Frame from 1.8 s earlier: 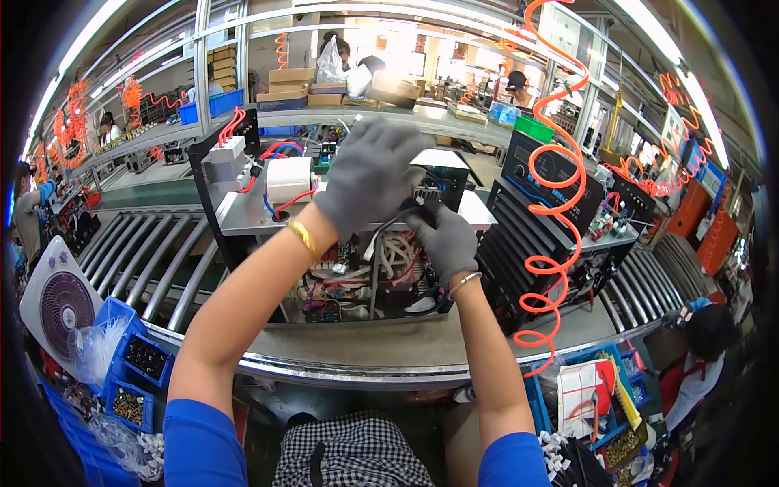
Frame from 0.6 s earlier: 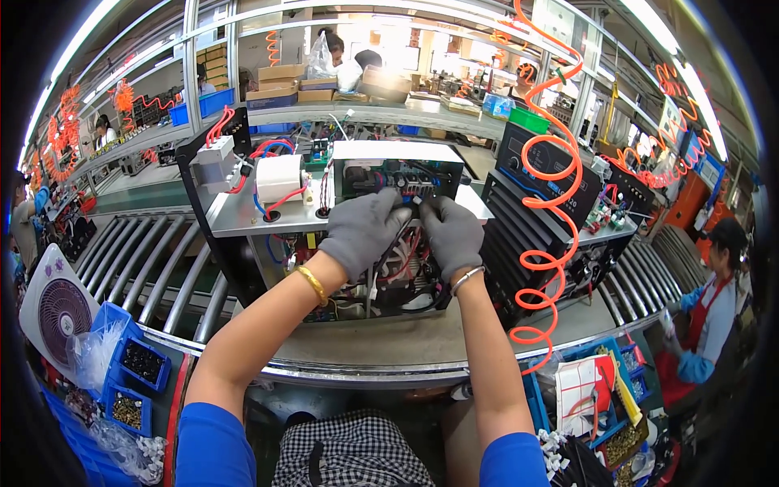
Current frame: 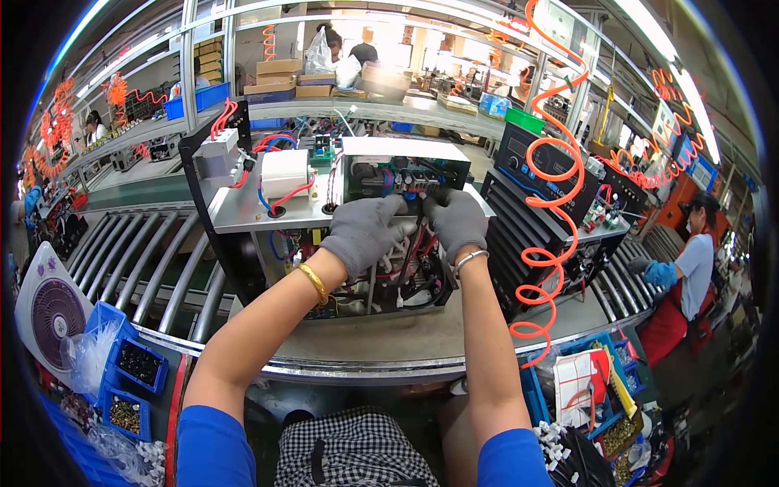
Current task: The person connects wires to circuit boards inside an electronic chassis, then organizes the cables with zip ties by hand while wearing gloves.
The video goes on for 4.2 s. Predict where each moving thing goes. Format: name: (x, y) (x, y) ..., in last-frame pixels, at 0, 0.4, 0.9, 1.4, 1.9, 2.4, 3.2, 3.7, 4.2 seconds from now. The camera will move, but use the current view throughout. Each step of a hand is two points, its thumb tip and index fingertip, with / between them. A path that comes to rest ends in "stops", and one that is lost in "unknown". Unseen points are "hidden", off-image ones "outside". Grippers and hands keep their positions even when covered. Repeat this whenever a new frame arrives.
black cable with white connectors: (421, 214) (422, 215) (423, 216) (420, 217) (370, 222) (376, 214) (378, 184) stops
left hand: (413, 227)/(397, 211) (416, 228)/(401, 210) (411, 220)/(404, 207) (358, 239)/(352, 218) (360, 231)/(354, 221) (368, 208)/(363, 217) (314, 180)/(316, 193) stops
right hand: (430, 203)/(432, 205) (431, 200)/(433, 203) (428, 194)/(434, 196) (426, 195)/(430, 196) (384, 219)/(381, 205) (384, 217)/(382, 202) (382, 200)/(387, 196) (389, 201)/(382, 193) (390, 198)/(378, 187)

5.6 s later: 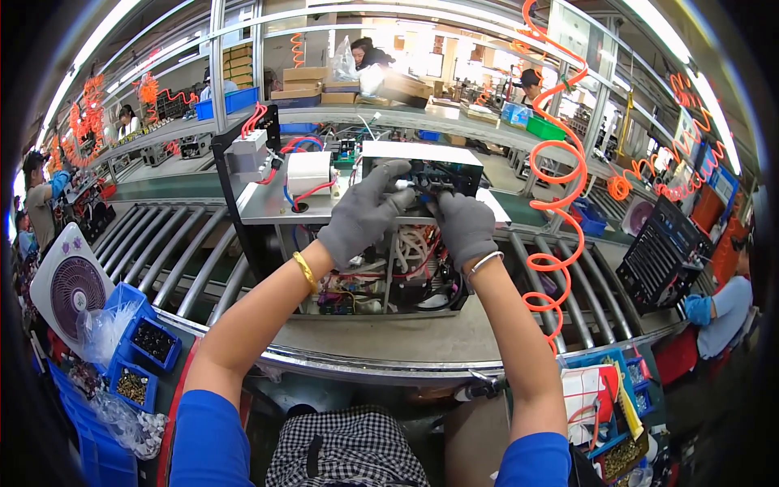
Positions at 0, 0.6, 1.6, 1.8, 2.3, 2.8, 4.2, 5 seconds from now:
black cable with white connectors: (426, 189) (417, 191) (438, 180) (440, 179) (441, 180) (458, 185) stops
short wire with white plug: hidden hidden hidden hidden hidden (377, 262) (369, 260) (361, 232)
left hand: (410, 194)/(407, 173) (411, 185)/(412, 182) (327, 156)/(333, 151) (329, 157)/(335, 152) (321, 161)/(328, 157) (323, 158)/(328, 153) (379, 214)/(399, 171) (338, 173)/(322, 137)
right hand: (432, 204)/(447, 207) (423, 198)/(428, 189) (437, 164)/(448, 165) (440, 165)/(450, 164) (443, 168)/(459, 137) (437, 166)/(447, 144) (370, 261)/(382, 243) (366, 227)/(371, 224)

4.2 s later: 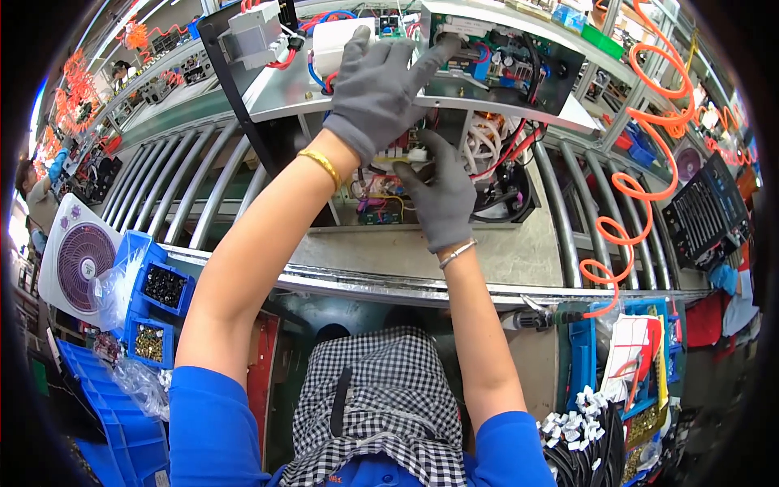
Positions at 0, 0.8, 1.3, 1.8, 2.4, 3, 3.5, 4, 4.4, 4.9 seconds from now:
short wire with white plug: (416, 155) (404, 116) hidden hidden hidden hidden hidden hidden hidden hidden
left hand: (425, 97)/(456, 40) (368, 41)/(342, 1) (372, 40)/(347, 5) (374, 39)/(347, 4) (378, 39)/(362, 8) (375, 42)/(360, 10) (377, 42)/(361, 10) (356, 142)/(372, 116) (365, 143)/(375, 123) (370, 138)/(374, 123)
right hand: (414, 157)/(430, 134) (409, 112)/(414, 110) (428, 95)/(424, 101) (421, 101)/(413, 113) (429, 82)/(419, 98) (418, 109)/(438, 95) (416, 81)/(428, 84) (433, 104)/(439, 106) (438, 114)/(446, 104) (381, 141)/(391, 129)

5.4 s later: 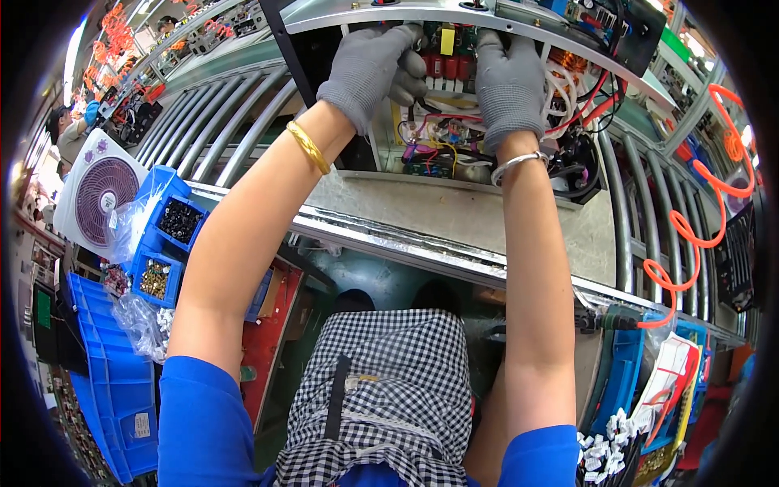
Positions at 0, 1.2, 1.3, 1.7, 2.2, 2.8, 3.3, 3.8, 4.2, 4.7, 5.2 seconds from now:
bunch of white zip ties: hidden hidden hidden hidden hidden (171, 195) (141, 194) (111, 195) (108, 192) (231, 234) (380, 367)
left hand: (415, 31)/(420, 51) (403, 16)/(411, 37) (408, 18)/(415, 33) (403, 28)/(411, 27) (248, 113)/(249, 100) (178, 199)/(173, 193) (141, 183)/(143, 187) (101, 184)/(104, 180) (97, 179)/(101, 175) (208, 190)/(220, 181) (395, 351)/(422, 339)
right hand: (485, 29)/(504, 35) (492, 13)/(502, 18) (494, 12)/(503, 15) (477, 16)/(489, 8) (522, 46)/(526, 40) (552, 94)/(560, 64) (548, 89)/(559, 62) (547, 83)/(564, 61) (480, 115)/(494, 99) (299, 234)/(305, 223) (424, 246)/(394, 263)

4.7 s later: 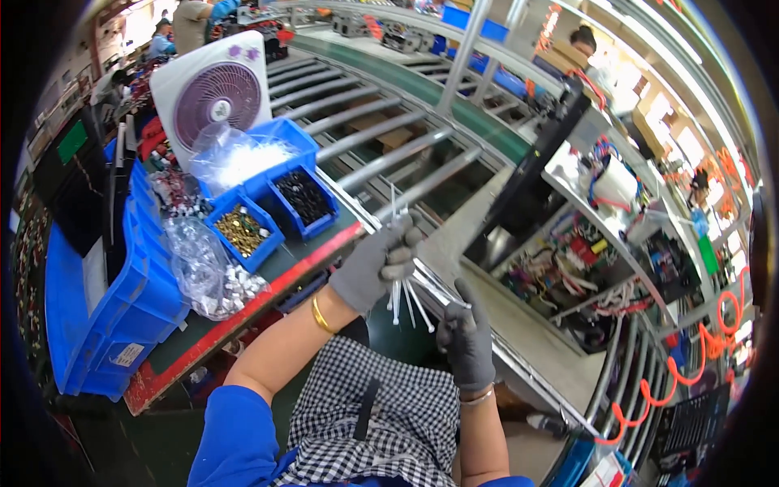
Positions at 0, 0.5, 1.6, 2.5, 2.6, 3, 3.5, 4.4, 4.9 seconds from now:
bunch of white zip ties: (399, 268) (446, 414) (530, 314) (563, 286) (565, 287) (546, 293) (549, 295) (554, 317) (558, 317)
single white zip tie: hidden (460, 349) (588, 326) (613, 296) (610, 292) (591, 290) (587, 290) stops
left hand: (400, 219)/(415, 221) (468, 406)/(477, 404) (551, 300)/(544, 313) (583, 281)/(570, 299) (582, 283)/(570, 296) (566, 286)/(568, 287) (577, 280)/(574, 287) (578, 284)/(580, 288) (578, 287)/(579, 292)
right hand: (471, 310)/(454, 294) (513, 347)/(481, 347) (613, 351)/(600, 343) (621, 305)/(621, 301) (615, 303)/(617, 297) (601, 294)/(605, 285) (601, 291)/(605, 277) (594, 308)/(599, 299) (589, 304)/(595, 300)

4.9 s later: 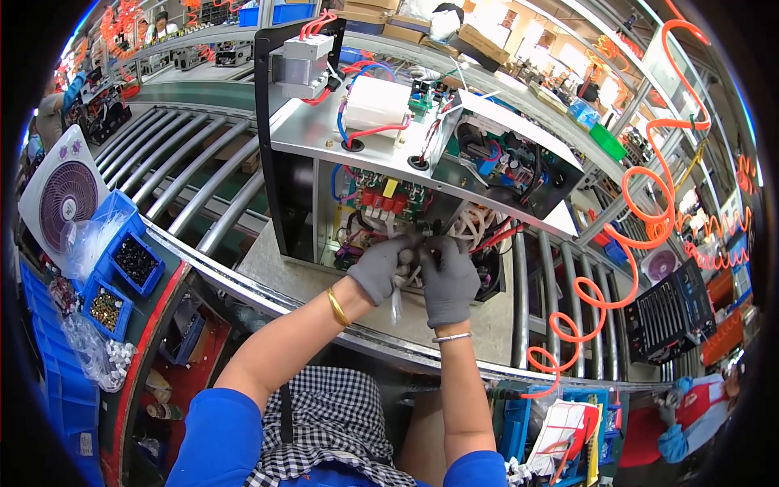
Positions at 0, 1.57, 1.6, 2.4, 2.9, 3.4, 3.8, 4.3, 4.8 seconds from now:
open metal electronic chassis: (404, 173) (404, 173) (404, 173) (404, 173) (400, 174) (343, 184) (312, 183) stops
bunch of white zip ties: (399, 278) hidden hidden (346, 240) (280, 160) (233, 110) (275, 242) (338, 227) (346, 245)
left hand: (412, 236)/(416, 240) (423, 245)/(431, 228) (422, 242)/(431, 227) (356, 228)/(350, 205) (290, 155)/(271, 115) (239, 110)/(233, 97) (284, 234)/(284, 206) (355, 245)/(349, 227) (343, 249)/(336, 218)
right hand: (427, 251)/(434, 244) (460, 249)/(453, 240) (455, 251)/(448, 242) (511, 288)/(519, 285) (501, 284)/(506, 285) (408, 340)/(413, 343) (387, 313)/(395, 306) (333, 283)/(356, 252) (361, 252)/(378, 239)

